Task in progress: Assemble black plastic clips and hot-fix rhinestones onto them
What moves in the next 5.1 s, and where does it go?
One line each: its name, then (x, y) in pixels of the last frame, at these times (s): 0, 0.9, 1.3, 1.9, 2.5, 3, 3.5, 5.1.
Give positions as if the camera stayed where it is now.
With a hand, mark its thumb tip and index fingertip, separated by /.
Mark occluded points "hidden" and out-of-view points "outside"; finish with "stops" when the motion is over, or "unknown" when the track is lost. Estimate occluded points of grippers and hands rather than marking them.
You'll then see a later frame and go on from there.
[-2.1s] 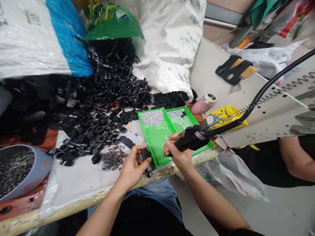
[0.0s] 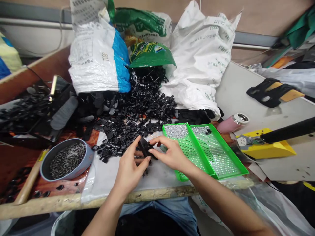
black electric screwdriver: (293, 130) (254, 120) (261, 142) (262, 146) (206, 144) (257, 133) hidden (275, 127)
black plastic clip assembly: (145, 148) (166, 162) (171, 165) (170, 165) (170, 167) (170, 165) (163, 162) hidden
left hand: (148, 156)/(140, 137) (170, 165)/(167, 156) (175, 167)/(171, 158) (175, 167)/(170, 157) (174, 170)/(171, 162) (170, 165)/(167, 157) (158, 160)/(160, 152) (127, 189)/(130, 183)
right hand: (151, 149)/(149, 144) (225, 124)/(253, 112) (225, 137)/(232, 138) (230, 137)/(236, 139) (175, 145)/(180, 146) (213, 132)/(218, 128) unknown

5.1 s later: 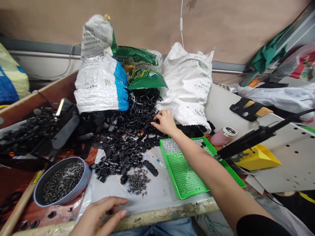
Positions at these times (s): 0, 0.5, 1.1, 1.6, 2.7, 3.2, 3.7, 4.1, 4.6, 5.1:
left hand: (128, 209)/(131, 203) (130, 187)/(133, 181) (147, 142)/(150, 136) (145, 130)/(146, 129) (119, 113)/(117, 113) unknown
right hand: (154, 120)/(155, 120) (158, 114)/(158, 117) (159, 123)/(158, 121) (161, 121)/(159, 122) (157, 126)/(155, 124) (160, 121)/(159, 117) (134, 123)/(134, 123) (157, 113)/(153, 109) (158, 124)/(152, 119) (157, 129)/(149, 123)

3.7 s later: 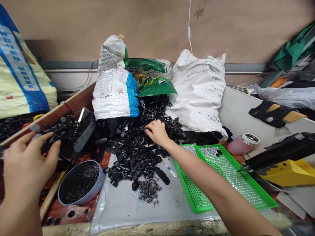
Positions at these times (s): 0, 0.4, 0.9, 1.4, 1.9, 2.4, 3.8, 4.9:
black plastic clip assembly: hidden hidden hidden hidden hidden hidden (148, 137) (130, 162)
left hand: (61, 141)/(54, 132) (116, 149)/(117, 143) (139, 147)/(138, 139) (136, 129)/(137, 129) (129, 120)/(130, 121) (133, 127)/(131, 129) (142, 137)/(142, 138) (126, 165)/(125, 147)
right hand: (145, 128)/(145, 128) (167, 118)/(163, 114) (168, 129)/(163, 124) (168, 134)/(160, 128) (165, 136)/(161, 125) (161, 135)/(158, 130) (156, 138)/(155, 129) (149, 173)/(142, 173)

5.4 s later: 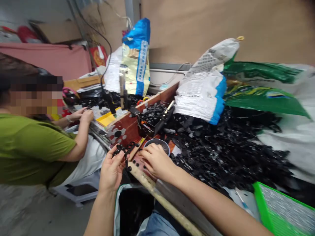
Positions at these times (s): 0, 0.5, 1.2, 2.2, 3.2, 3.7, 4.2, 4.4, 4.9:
black plastic clip assembly: (121, 155) (114, 162) (99, 150) (94, 129) (94, 126) (97, 124) (129, 135) (154, 142) (221, 176)
wooden-handled hammer: (136, 149) (136, 148) (135, 147) (140, 128) (140, 125) (142, 158) (135, 139) stops
left hand: (126, 153)/(119, 147) (111, 159)/(109, 153) (97, 148)/(93, 145) (100, 124)/(91, 120) (102, 123)/(93, 120) (100, 120)/(92, 118) (128, 131)/(125, 127) (153, 137)/(148, 133) (219, 181)/(211, 161)
right hand: (143, 160)/(140, 158) (124, 152)/(129, 154) (121, 156)/(124, 157) (156, 151)/(149, 135) (155, 143)/(150, 128) (136, 164)/(135, 172) (148, 152)/(150, 141) (168, 151)/(162, 145) (241, 185)/(227, 174)

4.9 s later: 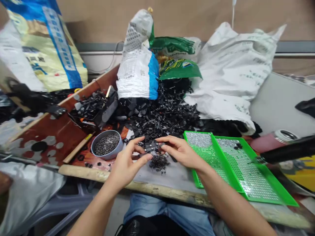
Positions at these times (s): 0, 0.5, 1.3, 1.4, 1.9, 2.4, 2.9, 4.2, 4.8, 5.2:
black plastic clip assembly: (150, 147) (156, 155) (165, 152) (165, 151) (155, 150) (166, 156) (168, 158) (169, 149) (173, 150) (173, 150)
left hand: (148, 151)/(144, 138) (157, 156)/(156, 147) (167, 155)/(163, 145) (167, 153)/(162, 143) (156, 150)/(152, 141) (166, 160)/(165, 151) (168, 158)/(168, 150) (169, 151)/(169, 140) (168, 151)/(169, 143) (170, 150)/(170, 143)
right hand: (161, 147)/(155, 142) (172, 162)/(170, 162) (174, 158)/(168, 158) (176, 159)/(168, 158) (167, 168)/(165, 169) (171, 149)/(170, 147) (173, 151)/(172, 149) (171, 141)/(166, 143) (177, 144)/(178, 141) (177, 145)/(178, 142)

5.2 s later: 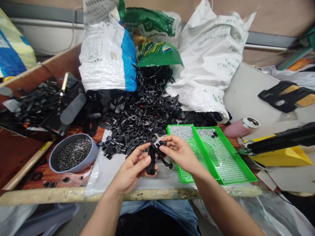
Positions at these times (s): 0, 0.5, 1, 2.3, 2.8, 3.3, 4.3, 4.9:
black plastic clip assembly: (156, 155) (157, 154) (156, 154) (159, 152) (158, 155) (158, 164) (153, 150) (155, 148)
black oval pad: hidden hidden hidden hidden (189, 119) (181, 124) (154, 140) (153, 142)
left hand: (152, 157)/(151, 145) (154, 156)/(150, 141) (154, 154)/(149, 139) (162, 148)/(157, 144) (159, 144)/(158, 142) (150, 141)/(162, 148) (134, 136)/(153, 133) (156, 144)/(149, 137)
right hand: (159, 147)/(161, 143) (157, 152)/(161, 147) (156, 153)/(161, 147) (181, 119)/(181, 119) (192, 118)/(188, 118) (159, 156)/(156, 162) (162, 160)/(162, 160) (158, 154)/(161, 158)

